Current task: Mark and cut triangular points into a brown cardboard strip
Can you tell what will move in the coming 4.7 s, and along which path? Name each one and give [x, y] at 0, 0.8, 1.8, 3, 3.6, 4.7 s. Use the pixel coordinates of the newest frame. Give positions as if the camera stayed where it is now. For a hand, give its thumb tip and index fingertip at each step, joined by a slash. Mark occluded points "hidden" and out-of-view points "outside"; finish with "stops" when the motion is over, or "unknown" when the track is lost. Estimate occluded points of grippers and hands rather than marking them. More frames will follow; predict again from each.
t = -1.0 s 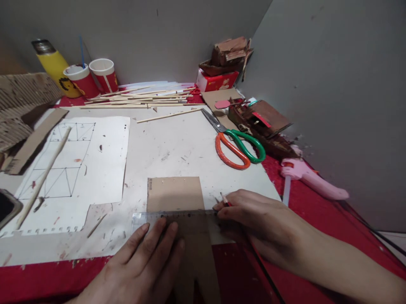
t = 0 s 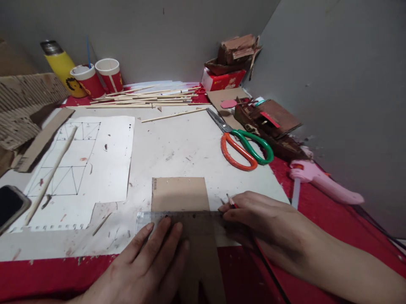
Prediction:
left hand: [176, 280]/[188, 245] [176, 281]/[188, 246] [179, 283]/[188, 247] [179, 291]/[190, 246] [185, 290]/[189, 244] [179, 283]/[187, 246]

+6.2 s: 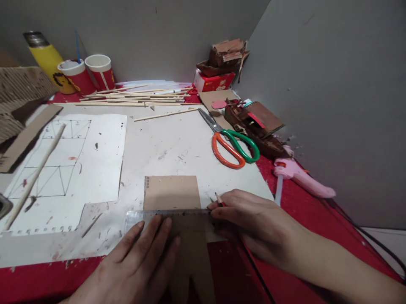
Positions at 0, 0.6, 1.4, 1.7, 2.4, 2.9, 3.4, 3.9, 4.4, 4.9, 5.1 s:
clear plastic ruler: [178, 219] [177, 218] [178, 219] [178, 218] [179, 219] [180, 221] [180, 220] [179, 219] [182, 220] [140, 219] [139, 218]
red pencil: [247, 249] [246, 248] [246, 249] [247, 250] [246, 250] [248, 256] [249, 256] [247, 254] [325, 262] [202, 194] [196, 188]
left hand: [170, 280]/[178, 242] [171, 283]/[178, 241] [171, 289]/[180, 242] [166, 286]/[183, 243] [169, 290]/[181, 242] [178, 297]/[182, 238] [176, 291]/[183, 241] [177, 296]/[180, 240] [177, 294]/[180, 237] [183, 292]/[180, 238] [183, 291]/[181, 238]
right hand: [230, 223]/[211, 221] [229, 222]/[210, 220] [228, 222]/[209, 220] [226, 222]/[210, 222] [224, 222]/[210, 221] [217, 226]/[209, 222] [218, 225]/[210, 222] [220, 224]/[210, 222] [240, 225]/[208, 209] [157, 213]/[153, 213] [153, 210]/[157, 210]

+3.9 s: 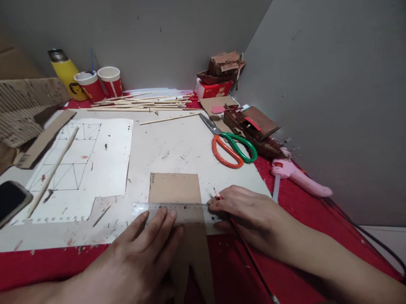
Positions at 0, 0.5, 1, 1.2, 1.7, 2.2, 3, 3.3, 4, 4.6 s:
clear plastic ruler: [181, 213] [184, 214] [145, 213] [144, 212] [145, 212] [144, 211] [183, 215] stops
red pencil: [244, 243] [303, 236] [202, 187] [197, 182] [189, 176] [177, 171] [194, 174] [202, 173] [215, 177] [225, 181]
right hand: [220, 218]/[210, 214] [235, 212]/[207, 199] [162, 205]/[158, 205] [158, 202]/[161, 202] [155, 200]/[158, 201] [155, 198]/[159, 201] [174, 196]/[179, 202] [179, 196]/[185, 202] [188, 200]/[199, 205] [192, 200]/[207, 207]

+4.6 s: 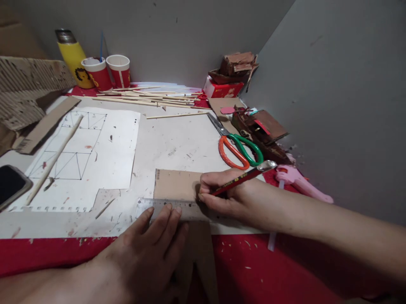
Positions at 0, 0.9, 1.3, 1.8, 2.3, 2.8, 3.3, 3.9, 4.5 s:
clear plastic ruler: [188, 211] [188, 215] [191, 219] [196, 166] [186, 161] [219, 133] [178, 187] [198, 195] [189, 206]
red pencil: [238, 181] [261, 238] [258, 241] [262, 209] [241, 197] [276, 189] [245, 223] [251, 217] [263, 223]
brown cardboard strip with triangular points: [193, 232] [193, 232] [193, 232] [193, 232] [173, 240] [171, 225] [180, 225] stops
left hand: [187, 276]/[187, 227] [185, 280]/[185, 233] [167, 280]/[196, 252] [145, 177]/[141, 166] [153, 189]/[149, 174] [152, 181]/[148, 168] [119, 181]/[119, 148] [154, 203]/[165, 191] [172, 269]/[182, 255]
right hand: [201, 197]/[217, 206] [219, 221]/[212, 201] [226, 230]/[214, 211] [223, 201]/[215, 179] [207, 190]/[200, 169] [234, 168]/[221, 153] [213, 209]/[205, 184] [219, 202]/[212, 180] [224, 207]/[215, 192]

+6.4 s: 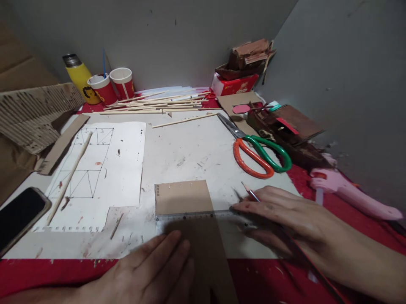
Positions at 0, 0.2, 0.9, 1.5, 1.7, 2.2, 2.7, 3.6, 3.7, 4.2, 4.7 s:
clear plastic ruler: [208, 225] [208, 223] [207, 223] [208, 223] [206, 224] [202, 226] [202, 227] [200, 228] stops
red pencil: [292, 244] [291, 243] [290, 244] [346, 259] [325, 245] [228, 183] [228, 188] [228, 192] stops
left hand: [173, 295]/[193, 272] [183, 283]/[192, 257] [189, 284]/[193, 246] [192, 276]/[192, 237] [193, 276]/[192, 238] [194, 276]/[192, 236] [193, 276]/[192, 237] stops
right hand: [252, 221]/[229, 211] [252, 221]/[225, 209] [251, 223]/[230, 212] [260, 211]/[234, 192] [236, 225]/[203, 224] [185, 205]/[195, 208] [187, 208]/[193, 216] [188, 209]/[190, 220] [187, 208]/[190, 218] stops

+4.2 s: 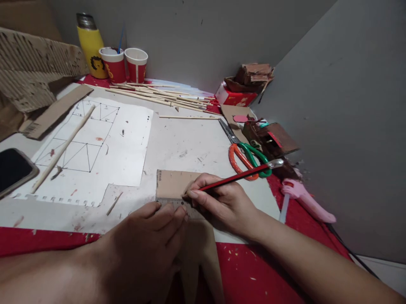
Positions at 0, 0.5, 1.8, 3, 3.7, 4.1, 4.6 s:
clear plastic ruler: [195, 212] [195, 212] [200, 209] [200, 211] [204, 214] stops
red pencil: [232, 179] [234, 180] [295, 248] [255, 238] [257, 242] stops
left hand: [187, 256]/[190, 222] [188, 256]/[190, 221] [189, 257]/[189, 221] [173, 260]/[180, 233] [176, 260]/[183, 233] [177, 260]/[184, 234] [180, 258]/[184, 233]
right hand: [189, 191]/[190, 200] [190, 190]/[190, 200] [237, 210]/[223, 200] [228, 219]/[219, 203] [233, 223]/[221, 207] [234, 227]/[221, 211] [233, 226]/[221, 212]

